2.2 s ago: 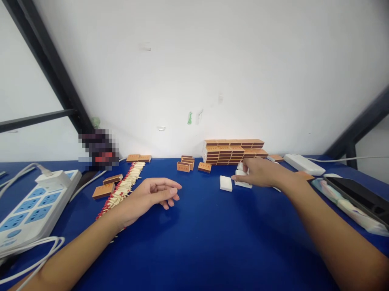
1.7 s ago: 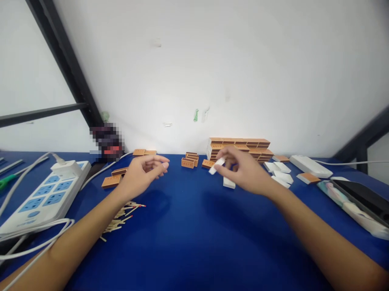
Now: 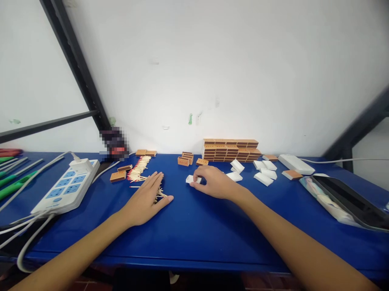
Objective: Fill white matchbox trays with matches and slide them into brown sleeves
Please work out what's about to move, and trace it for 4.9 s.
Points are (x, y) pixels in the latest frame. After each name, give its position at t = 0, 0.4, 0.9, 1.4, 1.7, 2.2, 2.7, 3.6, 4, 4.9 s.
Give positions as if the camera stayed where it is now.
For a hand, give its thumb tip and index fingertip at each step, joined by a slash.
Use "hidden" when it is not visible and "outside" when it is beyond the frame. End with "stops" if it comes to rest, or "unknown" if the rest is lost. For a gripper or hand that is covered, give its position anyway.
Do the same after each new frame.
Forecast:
white matchbox tray: (193, 179) (198, 181) (190, 193) (185, 198) (181, 210) (174, 190) (176, 193) stops
bunch of red-tipped matches: (158, 194) (173, 179) (178, 172) (170, 171) stops
red-tipped match: hidden hidden hidden hidden hidden hidden (189, 186) (189, 186) (188, 186) (178, 188)
left hand: (172, 197)/(164, 174) (185, 180)/(175, 164) (188, 172)/(182, 157) (187, 210)/(186, 193) (181, 217)/(179, 208) (177, 197)/(172, 190) (176, 200)/(174, 191) (173, 195)/(174, 190) (174, 194)/(175, 188) (175, 198)/(173, 190)
right hand: (193, 184)/(196, 184) (197, 186)/(200, 184) (190, 202)/(193, 195) (182, 182)/(181, 182) (173, 183)/(177, 185) (191, 178)/(194, 180) (191, 181)/(193, 183) (194, 184)/(197, 186) (191, 186)/(195, 188) (183, 184)/(185, 187)

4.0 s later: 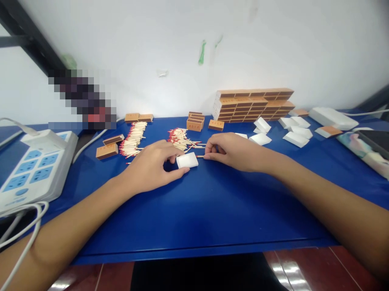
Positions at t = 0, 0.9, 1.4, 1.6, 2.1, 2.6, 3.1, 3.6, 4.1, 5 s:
white matchbox tray: (187, 161) (189, 164) (190, 168) (190, 167) (189, 163) (189, 163) (191, 165) (190, 167) (196, 198) (188, 171)
red-tipped match: (200, 156) (190, 160) hidden hidden hidden hidden hidden hidden hidden hidden
red-tipped match: hidden hidden hidden hidden hidden hidden (200, 145) (192, 152) hidden hidden
red-tipped match: hidden hidden hidden hidden hidden hidden hidden hidden (179, 158) (185, 166)
left hand: (186, 169)/(185, 161) (189, 173)/(184, 164) (188, 177)/(182, 168) (187, 175)/(183, 168) (187, 171)/(182, 164) (187, 172)/(182, 166) (188, 174)/(183, 167) (186, 176)/(179, 169) (190, 211)/(187, 196) (186, 182)/(181, 173)
right hand: (205, 157)/(211, 158) (197, 155)/(199, 158) (203, 150)/(206, 152) (199, 149)/(202, 150) (204, 149)/(206, 152) (201, 149)/(204, 153) (205, 145)/(208, 145) (197, 152)/(203, 155) (185, 157)/(191, 160) (191, 159)/(199, 164)

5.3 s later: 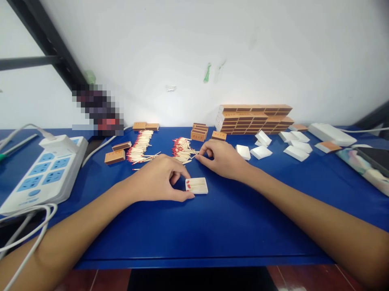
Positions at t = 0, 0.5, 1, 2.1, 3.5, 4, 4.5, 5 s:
white matchbox tray: (197, 186) (195, 184) (196, 184) (195, 178) stops
red-tipped match: (191, 158) (203, 161) (204, 162) (201, 162) hidden hidden hidden hidden
red-tipped match: hidden hidden hidden hidden (210, 160) (209, 161) (208, 157) (192, 174)
left hand: (193, 197)/(190, 187) (192, 195)/(189, 185) (192, 195)/(189, 185) (192, 189)/(187, 182) (192, 186)/(185, 179) stops
right hand: (198, 157)/(204, 158) (209, 159)/(214, 162) (208, 152)/(215, 156) (206, 161)/(209, 163) (211, 153)/(210, 158) (211, 156)/(208, 158) (214, 154)/(217, 158) (201, 171)/(203, 173)

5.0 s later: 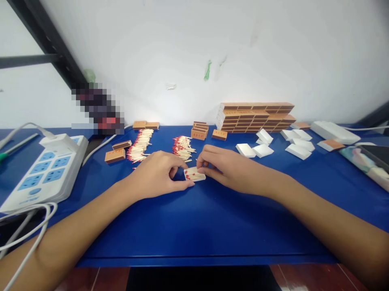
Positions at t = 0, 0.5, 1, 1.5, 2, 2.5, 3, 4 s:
white matchbox tray: (194, 175) (195, 175) (200, 189) (191, 171) (176, 143) (180, 152) (181, 155) (182, 155)
red-tipped match: hidden hidden hidden hidden (175, 166) (200, 164) (200, 168) (188, 151)
left hand: (192, 184)/(186, 177) (193, 183)/(183, 178) (197, 198)/(191, 187) (191, 180)/(181, 176) (173, 151)/(168, 147) (177, 160)/(172, 153) (180, 162)/(173, 154) (179, 162)/(174, 155)
right hand: (201, 169)/(203, 171) (199, 170)/(204, 174) (191, 161)/(193, 163) (197, 165)/(200, 169) (185, 167)/(186, 168) (205, 160)/(209, 164) (205, 162)/(207, 165) (195, 157)/(196, 160)

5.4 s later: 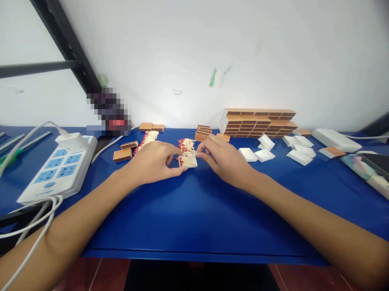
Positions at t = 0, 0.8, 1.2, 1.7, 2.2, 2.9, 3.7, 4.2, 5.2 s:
white matchbox tray: (188, 162) (180, 148) (180, 150) (183, 153) (191, 162) (183, 150) (185, 152) (186, 153) (184, 148)
red-tipped match: hidden (185, 163) (190, 166) (197, 167) (196, 157) hidden hidden hidden hidden
red-tipped match: hidden hidden hidden hidden hidden (197, 161) (206, 161) (201, 166) (191, 151)
left hand: (185, 167)/(181, 160) (177, 154)/(173, 148) (179, 155)/(174, 149) (181, 158)/(175, 152) (189, 168)/(185, 161) (183, 157)/(176, 150) (184, 159)/(177, 152) (184, 159)/(179, 153) (184, 155)/(176, 151)
right hand: (198, 155)/(199, 156) (191, 163)/(191, 164) (197, 163)/(199, 166) (203, 163)/(207, 167) (202, 156)/(205, 159) (202, 165)/(205, 167) (209, 157)/(206, 160) (200, 162)/(209, 167) (197, 158)/(198, 158)

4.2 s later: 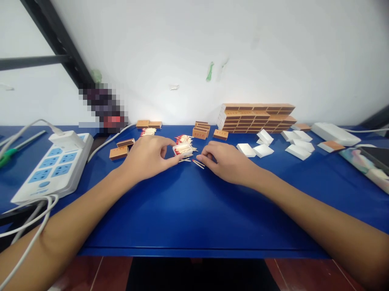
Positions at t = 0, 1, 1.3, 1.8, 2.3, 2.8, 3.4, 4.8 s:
white matchbox tray: (183, 150) (181, 145) (180, 144) (185, 151) (176, 142) (177, 142) (178, 143) (179, 146)
red-tipped match: (199, 163) (188, 148) hidden hidden hidden hidden hidden hidden
red-tipped match: hidden hidden (183, 161) (192, 153) hidden hidden hidden hidden
left hand: (181, 156)/(176, 151) (181, 152)/(173, 148) (180, 151)/(171, 147) (185, 158)/(178, 154) (179, 149)/(170, 145) (178, 148)/(168, 145) (178, 148)/(170, 146) (179, 152)/(171, 148)
right hand: (198, 159)/(207, 164) (194, 155)/(196, 155) (189, 161)/(190, 162) (199, 152)/(201, 156) (190, 154)/(198, 155) (195, 158)/(197, 161) (189, 162)/(191, 162) (190, 164)/(191, 166)

